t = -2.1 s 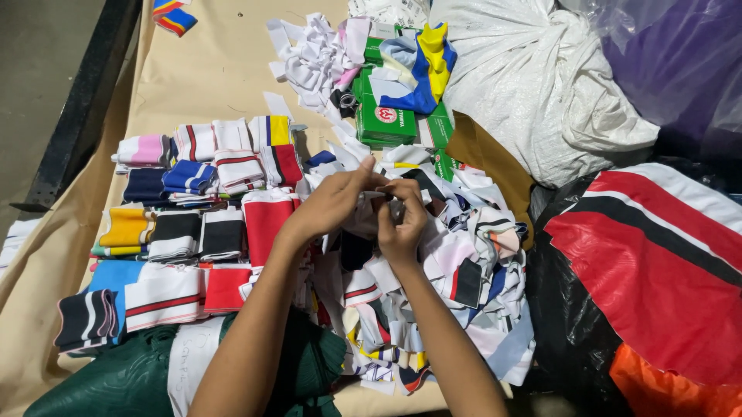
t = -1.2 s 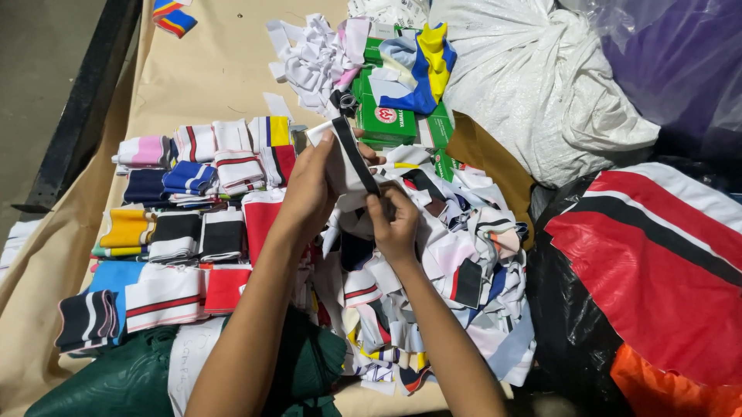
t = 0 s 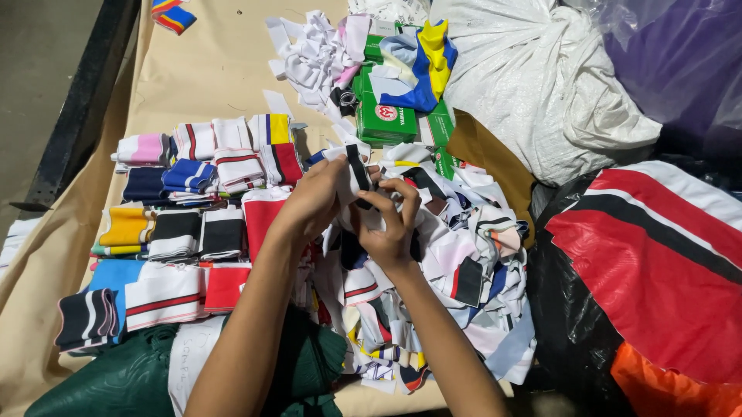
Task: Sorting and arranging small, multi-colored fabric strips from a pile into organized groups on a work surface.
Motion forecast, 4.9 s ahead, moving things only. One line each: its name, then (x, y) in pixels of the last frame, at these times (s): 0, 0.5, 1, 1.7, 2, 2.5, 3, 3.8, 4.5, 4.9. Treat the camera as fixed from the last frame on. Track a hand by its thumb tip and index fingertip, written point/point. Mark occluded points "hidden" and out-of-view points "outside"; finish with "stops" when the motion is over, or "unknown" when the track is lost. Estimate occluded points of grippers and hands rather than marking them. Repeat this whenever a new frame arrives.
white fabric strip with black stripe: (354, 174) (374, 182) (366, 199) (370, 188) (371, 183) (368, 178) (376, 177) (350, 164) (364, 164) (363, 170)
left hand: (348, 153)/(343, 162) (377, 164)/(384, 163) (346, 174)/(352, 133) (365, 180)/(371, 173) (356, 175)/(366, 173) (354, 164)/(369, 160) (358, 139)/(379, 151) (340, 150)/(333, 118) (355, 168)/(360, 132) (356, 183)/(359, 149)
right hand: (349, 199)/(358, 192) (379, 196)/(372, 191) (380, 188)/(377, 210) (378, 186)/(376, 198) (382, 184)/(393, 179) (378, 194)/(369, 188) (381, 196)/(373, 199) (359, 198)/(363, 207) (357, 198)/(368, 186) (365, 194)/(368, 190)

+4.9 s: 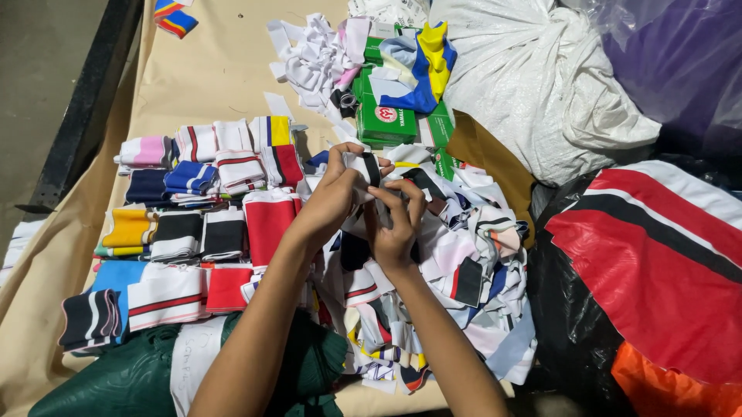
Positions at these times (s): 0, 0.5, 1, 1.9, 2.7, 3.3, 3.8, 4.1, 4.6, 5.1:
white fabric strip with black stripe: (364, 171) (369, 176) (362, 175) (364, 161) (356, 173) (338, 176) (340, 176) (338, 174) (352, 173) (351, 174)
left hand: (357, 184)/(360, 151) (361, 190)/(364, 160) (362, 182)/(362, 150) (363, 153)/(359, 153) (340, 144)/(339, 146) (323, 140)/(320, 132) (306, 139)/(293, 135) (315, 142)/(310, 132) (357, 164)/(360, 158) (348, 168)/(355, 161)
right hand: (365, 196)/(369, 191) (361, 197)/(370, 191) (367, 199)/(364, 190) (384, 196)/(385, 172) (377, 203)/(375, 214) (367, 198)/(378, 219) (379, 185)/(391, 194) (372, 191)/(388, 186) (356, 197)/(358, 189) (348, 202)/(358, 200)

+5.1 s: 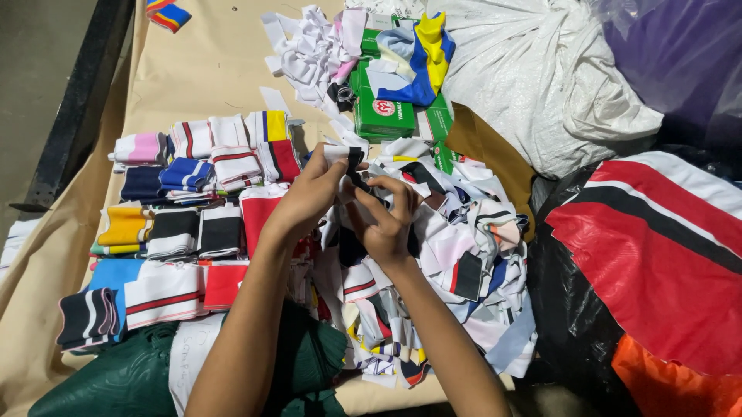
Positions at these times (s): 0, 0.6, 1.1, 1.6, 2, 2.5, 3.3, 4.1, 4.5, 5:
white fabric strip with black stripe: (348, 169) (348, 172) (371, 198) (364, 171) (338, 148) (333, 160) (350, 169) (379, 198) (357, 164) (330, 154)
left hand: (344, 163)/(352, 155) (341, 169)/(347, 160) (389, 193)/(382, 187) (354, 149)/(350, 183) (311, 121)/(346, 118) (317, 126)/(336, 112) (354, 154)/(361, 161) (396, 188)/(392, 182) (353, 134)/(377, 157) (296, 119)/(332, 118)
right hand: (345, 197)/(355, 195) (358, 196)/(353, 192) (385, 192)/(377, 193) (382, 192)/(389, 176) (363, 193)/(377, 173) (358, 197)/(363, 212) (347, 197)/(352, 190) (387, 193)/(379, 191) (369, 187)/(378, 174) (346, 199)/(355, 193)

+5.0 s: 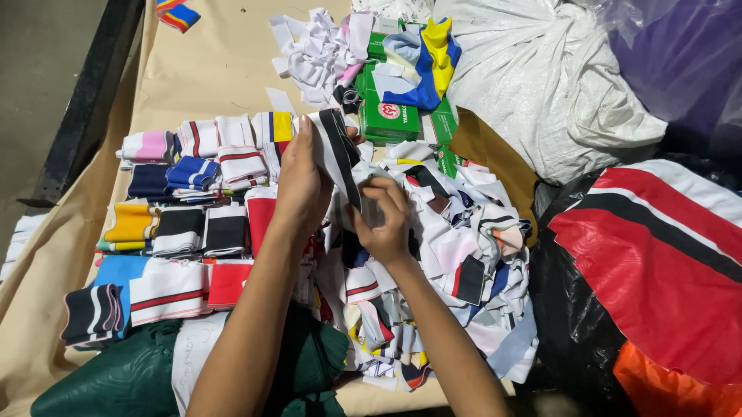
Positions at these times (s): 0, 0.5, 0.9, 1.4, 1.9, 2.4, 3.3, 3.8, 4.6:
white fabric strip with black stripe: (336, 156) (335, 169) (333, 164) (354, 173) (349, 171) (380, 196) (343, 168) (345, 161) (369, 175)
left hand: (304, 121)/(339, 120) (303, 118)/(324, 121) (312, 118)/(332, 121) (360, 156)/(367, 165) (348, 165)/(347, 140) (398, 205)/(390, 199) (317, 123)/(340, 116) (333, 130)/(360, 134) (379, 172)/(382, 151)
right hand: (351, 201)/(360, 195) (366, 200)/(361, 207) (367, 186)/(378, 179) (352, 198)/(358, 192) (359, 197)/(355, 194) (380, 195)/(384, 192) (369, 191)/(371, 218) (371, 187)/(387, 194) (377, 195)/(379, 200)

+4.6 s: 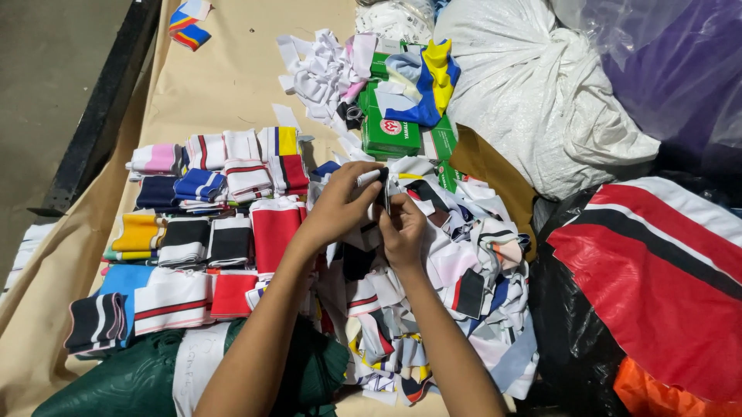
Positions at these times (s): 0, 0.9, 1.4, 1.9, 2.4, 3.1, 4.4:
white fabric strip with black stripe: (372, 189) (364, 170) (305, 134) (68, 278) (86, 314) (90, 338) (120, 297)
left hand: (382, 186)/(385, 166) (366, 180)/(365, 159) (384, 207)/(382, 202) (352, 156)/(368, 173) (346, 160)/(361, 167) (338, 161)/(353, 167) (402, 200)/(394, 212)
right hand: (380, 208)/(382, 213) (374, 175)/(375, 161) (297, 138)/(293, 117) (50, 270)/(53, 261) (88, 284)/(91, 271) (78, 352)/(87, 340) (401, 228)/(404, 221)

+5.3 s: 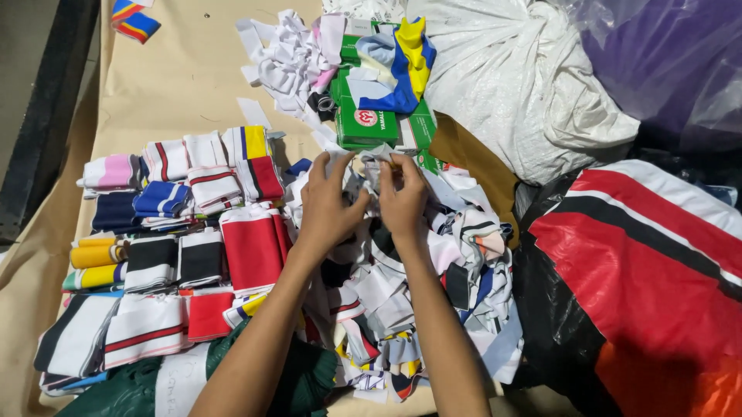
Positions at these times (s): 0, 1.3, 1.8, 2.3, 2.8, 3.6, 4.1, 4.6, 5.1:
yellow, purple and white fabric strip: hidden (372, 214) (386, 196) (332, 260) (375, 220) (366, 201) (350, 211) (344, 232) (357, 232)
left hand: (365, 193)/(352, 154) (382, 197)/(389, 201) (397, 156)/(381, 197) (381, 203)/(372, 226) (388, 221)/(374, 243) (355, 190)/(338, 175) (355, 160)/(366, 174) (352, 164)/(386, 159) (311, 150)/(331, 135)
right hand: (386, 164)/(385, 160) (413, 211)/(401, 196) (422, 158)/(404, 139) (329, 282)/(317, 254) (412, 191)/(404, 205) (405, 189)/(405, 182) (370, 228)/(359, 227) (376, 236)/(380, 217) (384, 267)/(382, 281)

